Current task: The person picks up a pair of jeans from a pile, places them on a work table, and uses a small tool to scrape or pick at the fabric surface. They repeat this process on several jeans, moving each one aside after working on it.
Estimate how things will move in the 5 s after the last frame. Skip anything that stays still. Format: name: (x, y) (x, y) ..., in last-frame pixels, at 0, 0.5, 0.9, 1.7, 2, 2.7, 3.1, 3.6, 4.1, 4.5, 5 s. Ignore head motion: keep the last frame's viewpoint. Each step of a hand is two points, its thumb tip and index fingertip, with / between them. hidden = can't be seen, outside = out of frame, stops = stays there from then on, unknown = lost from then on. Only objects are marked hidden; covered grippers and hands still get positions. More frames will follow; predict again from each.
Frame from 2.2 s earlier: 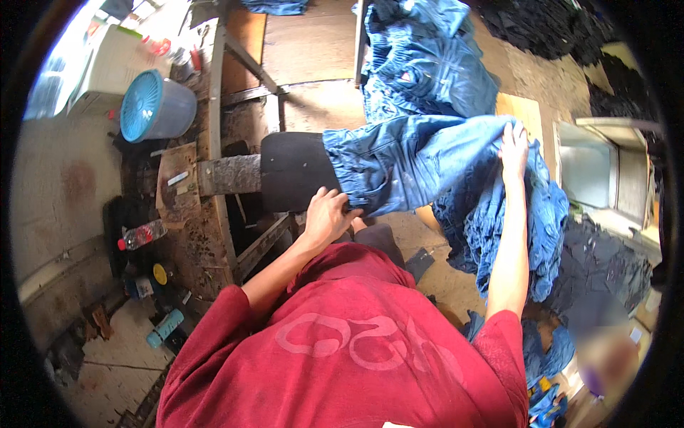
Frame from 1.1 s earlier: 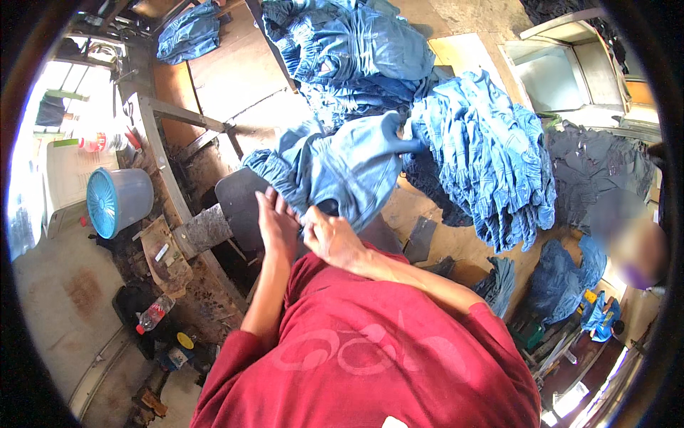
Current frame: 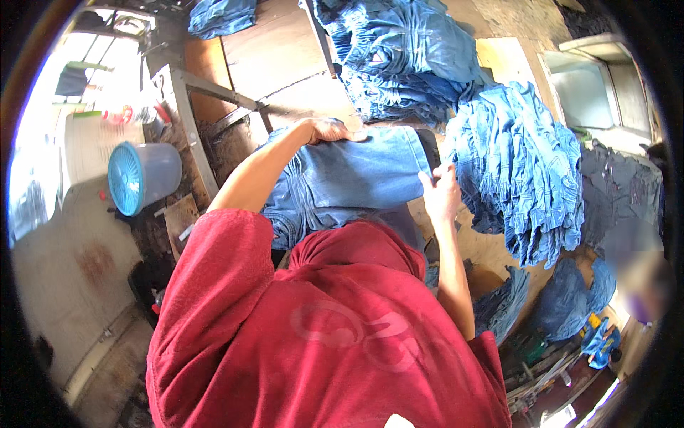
small metal blade tool: hidden (368, 163) (356, 155) (360, 161) (360, 166) (363, 175) (363, 172) (365, 173) (368, 174) stops
left hand: (371, 134)/(366, 134) (381, 121)/(363, 124) (380, 118)/(373, 111) (379, 117)/(372, 110) stops
right hand: (422, 172)/(438, 172) (374, 174)/(376, 167) (358, 163)/(357, 154) (362, 169)/(361, 162) (364, 178)/(362, 170) (366, 187)/(365, 180) (367, 179)/(366, 171) (368, 181)/(367, 174) (371, 182)/(370, 179) stops

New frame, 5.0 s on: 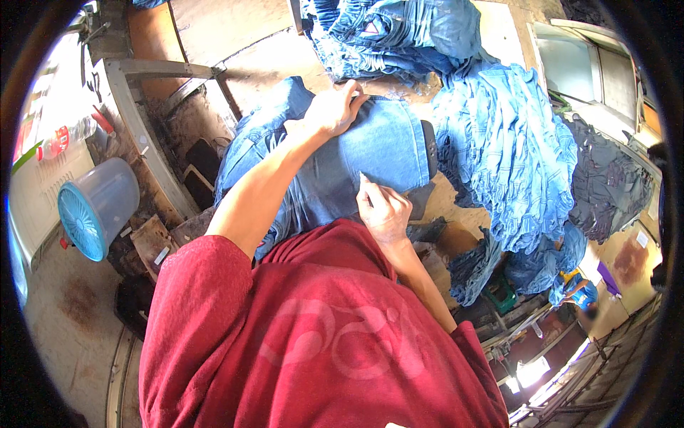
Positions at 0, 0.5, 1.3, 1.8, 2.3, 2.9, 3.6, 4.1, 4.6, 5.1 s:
blue denim shorts: (323, 171) (321, 171) (323, 173) (320, 168) (317, 165) (310, 171) (307, 170) (309, 173) stops
small metal blade tool: (362, 175) (351, 168) (368, 199) (358, 165) (358, 158) (355, 164) (359, 160) (367, 159) (371, 158) (377, 156)
left hand: (366, 99)/(357, 95) (366, 98)/(359, 91) (365, 101)/(353, 93) (325, 177)/(321, 171) (325, 182)/(322, 177) (357, 185)/(353, 180) (342, 173)/(345, 174) (352, 181)/(352, 190) (355, 184)/(354, 192) (347, 186)/(348, 194)
right hand: (364, 184)/(366, 184) (356, 180)/(355, 175) (374, 206)/(375, 196) (366, 168)/(369, 168) (353, 167)/(354, 163) (365, 173)/(362, 173) (370, 168)/(370, 166) (367, 169)/(373, 166) (372, 171)/(376, 171) (373, 170)/(374, 168)

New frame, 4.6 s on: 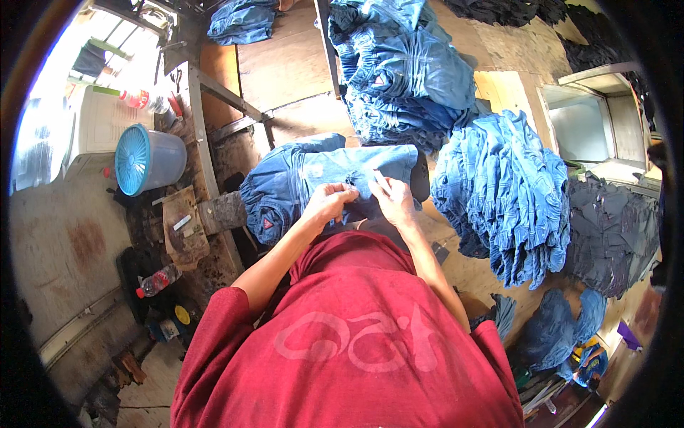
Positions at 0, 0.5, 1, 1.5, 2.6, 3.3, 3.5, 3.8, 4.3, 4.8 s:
small metal blade tool: (371, 174) (377, 175) (377, 178) hidden (374, 185) (375, 186) (368, 189) (384, 180) (347, 202) (421, 184)
left hand: (355, 190)/(353, 197) (347, 189)/(347, 197) (352, 191)/(349, 198) (349, 195)/(345, 200) (352, 196)/(348, 202) (335, 214)/(345, 178) (334, 217)/(346, 177) (333, 218)/(347, 177) (336, 217)/(348, 178) (355, 210)/(341, 155)
right hand: (370, 183)/(375, 189) (372, 184)/(375, 187) (371, 185)/(373, 189) (409, 174)/(409, 174) (369, 189)/(373, 194) (375, 184)/(381, 188) (371, 188)/(382, 192) (383, 181)/(390, 188) (355, 213)/(355, 206) (425, 193)/(428, 191)

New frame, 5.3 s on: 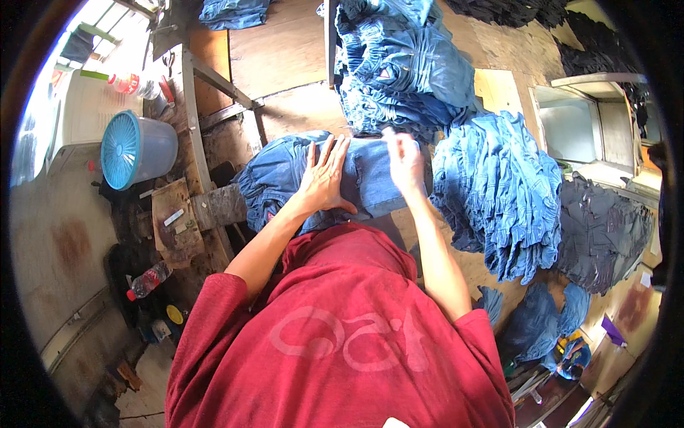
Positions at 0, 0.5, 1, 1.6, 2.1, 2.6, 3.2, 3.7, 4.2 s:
small metal blade tool: (389, 135) (382, 145) (360, 144) (357, 162) (419, 181) hidden hidden (366, 164) (375, 164)
left hand: (353, 209)/(346, 141) (353, 150)/(349, 149) (349, 139)/(342, 145) (326, 112)/(326, 131) (354, 212)/(325, 156) (350, 223)/(344, 173) (357, 155)/(339, 147) (362, 151)/(346, 144) (365, 150)/(351, 144)
right hand: (387, 139)/(385, 139) (380, 148)/(378, 146) (356, 152)/(355, 153) (364, 161)/(358, 163) (405, 182)/(421, 180) (416, 197)/(423, 200) (423, 192)/(429, 196) (363, 167)/(365, 164) (377, 176)/(382, 164)

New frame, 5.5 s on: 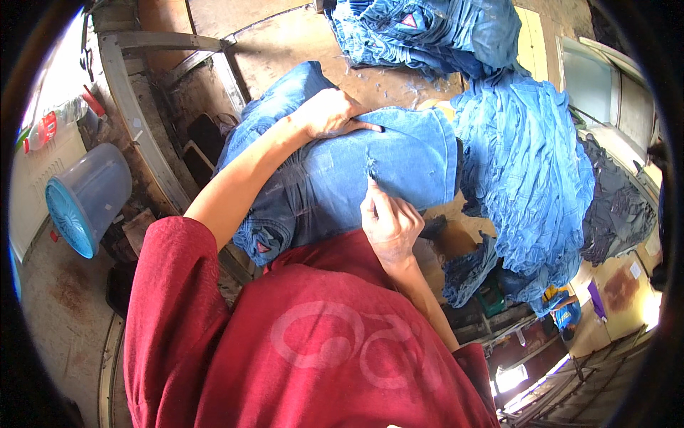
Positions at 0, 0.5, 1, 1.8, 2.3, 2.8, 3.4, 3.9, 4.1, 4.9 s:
small metal blade tool: (371, 180) (375, 203) (369, 160) (369, 168) (372, 189) (376, 201) (372, 190) (375, 201) (401, 196) (391, 179)
left hand: (374, 133)/(354, 118) (375, 131)/(357, 117) (372, 130)/(363, 113) (375, 131)/(353, 118) (376, 131)/(354, 117) (373, 130)/(362, 113) (375, 129)/(362, 113) (376, 131)/(360, 115) (365, 112)/(362, 89) (356, 185)/(353, 176)
right hand: (374, 194)/(371, 177) (379, 213)/(376, 200) (373, 171)/(370, 160) (372, 182)/(371, 167) (378, 201)/(375, 187) (379, 206)/(378, 197) (377, 200)/(373, 187) (378, 209)/(377, 199) (398, 208)/(408, 197) (371, 176)/(372, 176)

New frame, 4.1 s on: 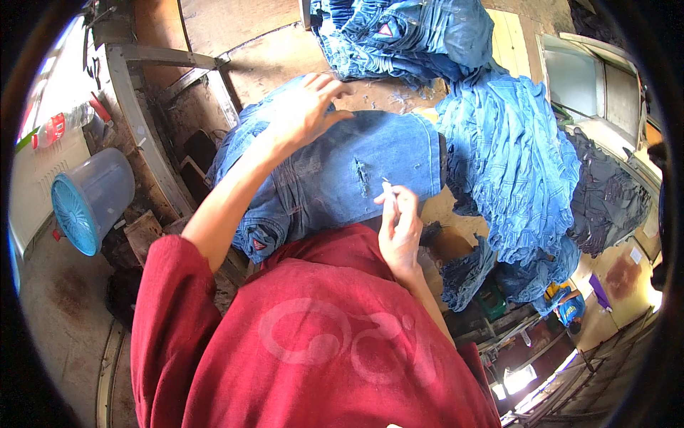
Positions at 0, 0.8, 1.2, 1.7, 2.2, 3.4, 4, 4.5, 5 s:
small metal blade tool: (387, 188) (378, 176) (399, 169) (389, 182) (392, 183) (394, 175) (398, 175) hidden hidden
left hand: (350, 114)/(346, 93) (345, 182)/(341, 173) (337, 182)/(335, 176) (363, 192)/(365, 177) (364, 184)/(364, 187) (364, 182)/(367, 186) (355, 184)/(359, 185) (361, 184)/(366, 188) (365, 181)/(369, 188)
right hand: (386, 200)/(394, 189) (358, 173)/(360, 174) (378, 162)/(375, 162) (368, 182)/(368, 185) (371, 184)/(373, 186) stops

